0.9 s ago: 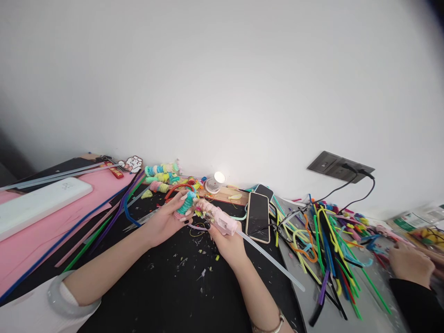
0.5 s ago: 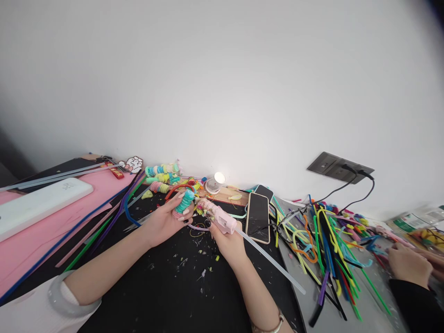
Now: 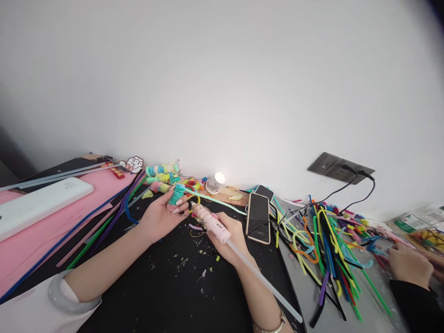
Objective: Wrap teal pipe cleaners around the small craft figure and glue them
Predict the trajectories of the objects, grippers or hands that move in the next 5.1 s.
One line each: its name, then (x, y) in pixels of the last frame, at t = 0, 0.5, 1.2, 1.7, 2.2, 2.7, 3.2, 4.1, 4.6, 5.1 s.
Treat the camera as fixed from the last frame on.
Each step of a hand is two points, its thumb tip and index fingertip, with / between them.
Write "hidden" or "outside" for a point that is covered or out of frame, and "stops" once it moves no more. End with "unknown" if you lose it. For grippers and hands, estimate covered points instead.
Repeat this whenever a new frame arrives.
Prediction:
teal pipe cleaner craft figure: (177, 194) (174, 191) (190, 206) (193, 206) (196, 208) stops
mint green pipe cleaner: (214, 200) (209, 195) (212, 211) (211, 215) (208, 217) (207, 218) (208, 217) stops
left hand: (176, 190)/(174, 199) (173, 189)/(171, 194) (192, 200)/(193, 197) (198, 207)/(197, 201) (200, 212)/(200, 204) (200, 213)/(199, 202) (197, 212)/(197, 210) (198, 213)/(198, 211) (200, 218)/(199, 209) (198, 215)/(196, 207)
right hand: (209, 228)/(209, 227) (223, 233)/(216, 217) (222, 217)/(217, 225) (219, 219)/(215, 230) (213, 222)/(207, 230) (212, 225)/(203, 228) (214, 223)/(205, 227) stops

